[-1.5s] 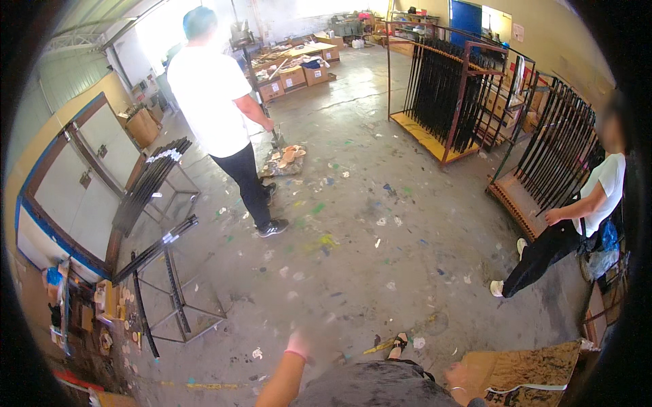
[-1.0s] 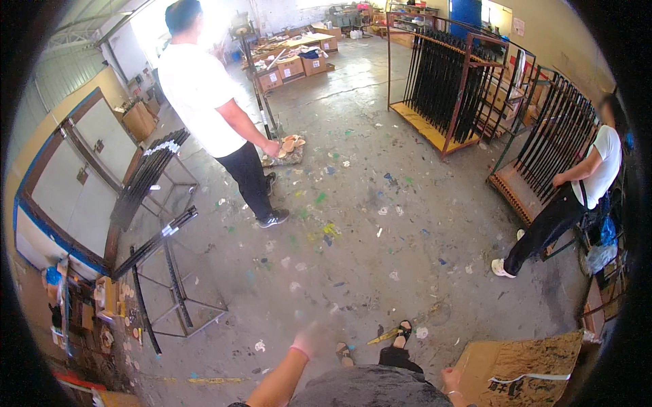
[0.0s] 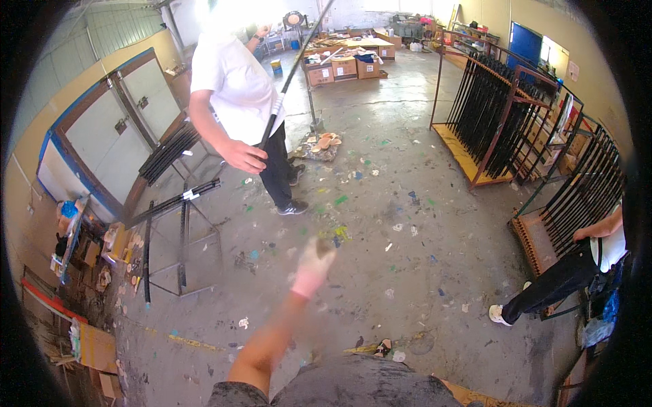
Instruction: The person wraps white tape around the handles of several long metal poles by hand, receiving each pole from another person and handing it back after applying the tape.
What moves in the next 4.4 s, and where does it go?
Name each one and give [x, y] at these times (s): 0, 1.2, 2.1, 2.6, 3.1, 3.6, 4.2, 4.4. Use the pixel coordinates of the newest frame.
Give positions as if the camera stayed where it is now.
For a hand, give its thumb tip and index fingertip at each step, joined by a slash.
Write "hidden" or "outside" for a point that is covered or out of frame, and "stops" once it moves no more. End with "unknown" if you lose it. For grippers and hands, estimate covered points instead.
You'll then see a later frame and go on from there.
long black pole: [294, 69] [437, 130] [450, 154] [467, 184] [468, 185] [429, 189] [525, 272] [539, 271]
white tape strip: [278, 104] [417, 193] [425, 224] [506, 306] [518, 306] [509, 390] outside outside
left hand: [330, 251]/[321, 241] [418, 241]/[421, 236] [426, 265]/[424, 258] [428, 280]/[432, 272] [432, 262]/[433, 252] [425, 251]/[423, 255] [515, 262]/[518, 265] [530, 263]/[534, 265]
right hand: [430, 380]/[431, 382] [423, 236]/[426, 230] [430, 267]/[437, 264] unknown

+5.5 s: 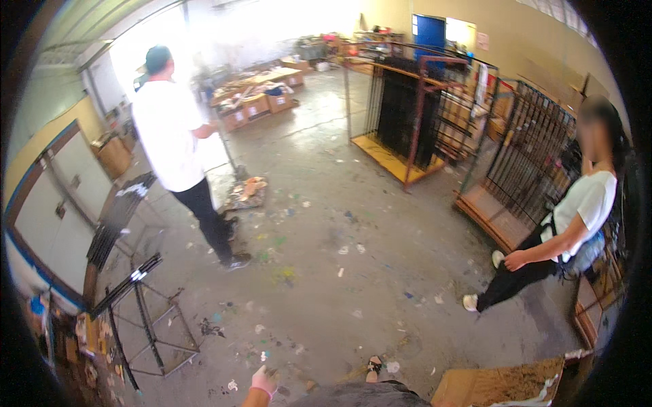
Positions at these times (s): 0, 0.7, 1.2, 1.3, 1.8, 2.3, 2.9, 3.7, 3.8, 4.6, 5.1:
long black pole: [163, 133] [163, 133] [163, 133] [163, 133] [163, 133] [206, 176] [291, 146] [391, 202] [380, 201] [381, 241] [404, 214]
white tape strip: hidden hidden [207, 179] [207, 179] [207, 179] [224, 177] [307, 180] [374, 229] [368, 237] [473, 272] [486, 275]
left hand: [272, 367]/[276, 368] [277, 354]/[282, 353] [296, 357]/[296, 352] [299, 354]/[300, 349] [280, 334]/[278, 329] [220, 245]/[194, 229] [285, 225]/[290, 227] [369, 280]/[369, 270] [373, 285]/[372, 273] [365, 329]/[365, 319] [392, 294]/[389, 287]
right hand: [442, 396]/[443, 397] [413, 354]/[415, 355] [419, 386]/[419, 387] [421, 378]/[421, 379] [422, 380]/[422, 383] [426, 381]/[425, 384] [439, 364]/[442, 365] [383, 275]/[387, 274] [392, 282]/[395, 283] [571, 269]/[570, 271] [579, 313]/[578, 316]

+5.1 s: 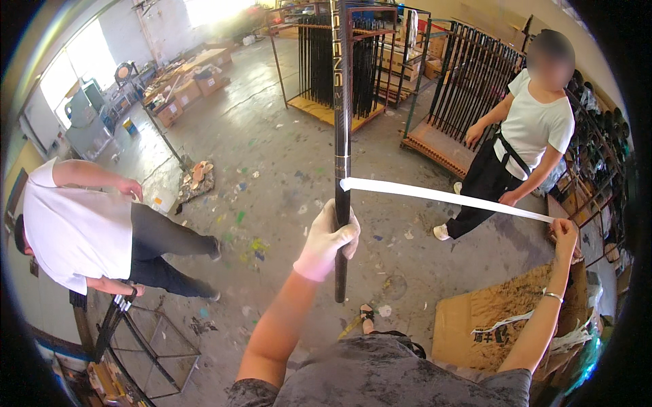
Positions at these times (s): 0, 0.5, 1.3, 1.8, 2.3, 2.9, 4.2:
long black pole: [342, 127] [292, 145] [371, 214] [442, 165] [453, 115] hidden hidden
white tape strip: [448, 197] [423, 200] [499, 305] [519, 309] [514, 307] [514, 307] hidden
left hand: [356, 220]/[352, 216] [322, 218]/[320, 218] [362, 199]/[365, 203] [431, 156]/[433, 157] [440, 148]/[447, 156] [290, 341]/[289, 340] [295, 342]/[289, 338]
right hand: [556, 220]/[555, 223] [538, 215]/[540, 219] [548, 313]/[552, 313] [548, 318]/[562, 309] [550, 319]/[563, 308] [449, 306]/[455, 303] [417, 314]/[419, 316]

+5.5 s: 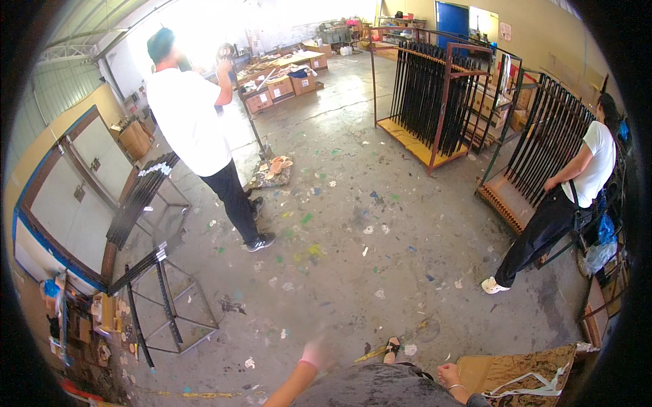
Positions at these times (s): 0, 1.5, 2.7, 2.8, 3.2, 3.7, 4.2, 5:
long black pole: [244, 109] [244, 109] [244, 109] [244, 109] [244, 109] [244, 109] [244, 109] [327, 93]
white tape strip: [243, 132] [243, 132] [243, 132] [243, 132] [243, 132] [243, 132] [243, 132] [296, 146]
left hand: [326, 340]/[329, 340] [327, 340]/[333, 341] [331, 344]/[334, 343] [329, 343]/[336, 342] [332, 342]/[336, 341] [312, 304]/[307, 301] [279, 244]/[261, 223] [301, 181]/[293, 181]
right hand: [437, 368]/[440, 369] [434, 367]/[436, 368] [434, 371]/[436, 373] [435, 372]/[437, 374] [434, 373]/[435, 375] [436, 366]/[438, 367] [440, 360]/[443, 362] [443, 348]/[446, 350]

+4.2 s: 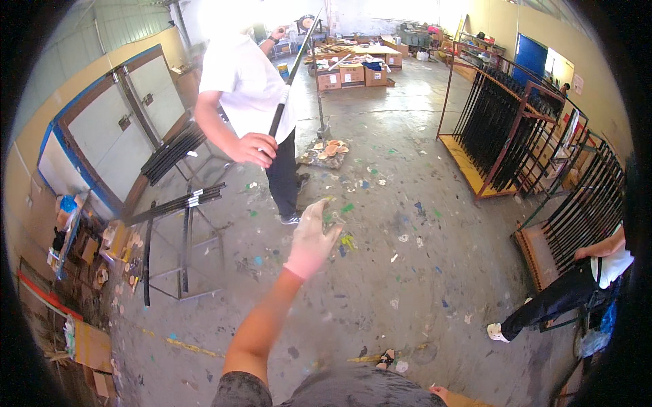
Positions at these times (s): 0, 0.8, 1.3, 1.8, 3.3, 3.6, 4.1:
long black pole: [295, 69] [426, 96] [478, 140] [509, 178] [487, 182] [530, 206] [525, 197]
white tape strip: [284, 95] [386, 137] [471, 190] [486, 233] [476, 247] [530, 292] [539, 297]
left hand: [335, 228]/[324, 202] [374, 173]/[366, 170] [428, 223]/[439, 239] [449, 268]/[452, 254] [447, 288]/[446, 279] [472, 295]/[470, 283] [473, 279]/[478, 272]
right hand: [429, 386]/[430, 389] [438, 376]/[439, 378] [456, 247]/[462, 234] [468, 265]/[474, 254] [469, 276]/[478, 277] [587, 335]/[585, 342] unknown

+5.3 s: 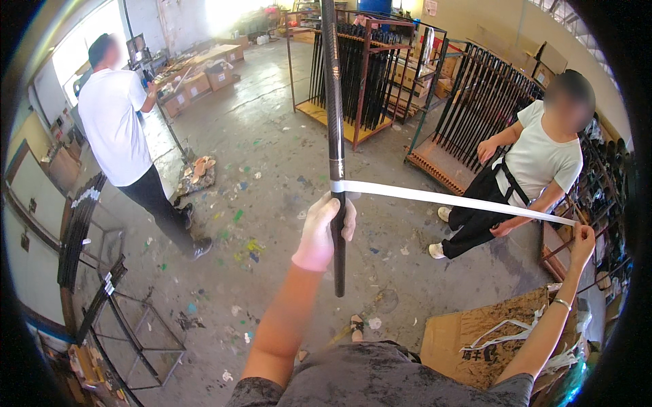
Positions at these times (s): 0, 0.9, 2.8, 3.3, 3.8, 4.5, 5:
long black pole: [334, 127] [306, 156] [449, 140] hidden hidden hidden hidden
long black pole: hidden hidden [122, 121] [198, 130] [267, 87] [266, 130] [264, 141]
white tape strip: [456, 202] [429, 220] hidden hidden hidden hidden hidden
white tape strip: hidden hidden hidden [176, 164] [237, 150] [284, 200] [289, 216]
left hand: [346, 204]/[346, 200] [320, 214]/[318, 212] [395, 225]/[393, 229] [183, 208]/[149, 194] [237, 187]/[231, 186] [304, 238]/[299, 223] [321, 261]/[316, 251]
right hand: [579, 223]/[580, 231] [550, 237]/[554, 242] [544, 301]/[559, 289] [435, 313]/[440, 300] [410, 281]/[413, 273] [317, 222]/[318, 223] [313, 249]/[323, 244]

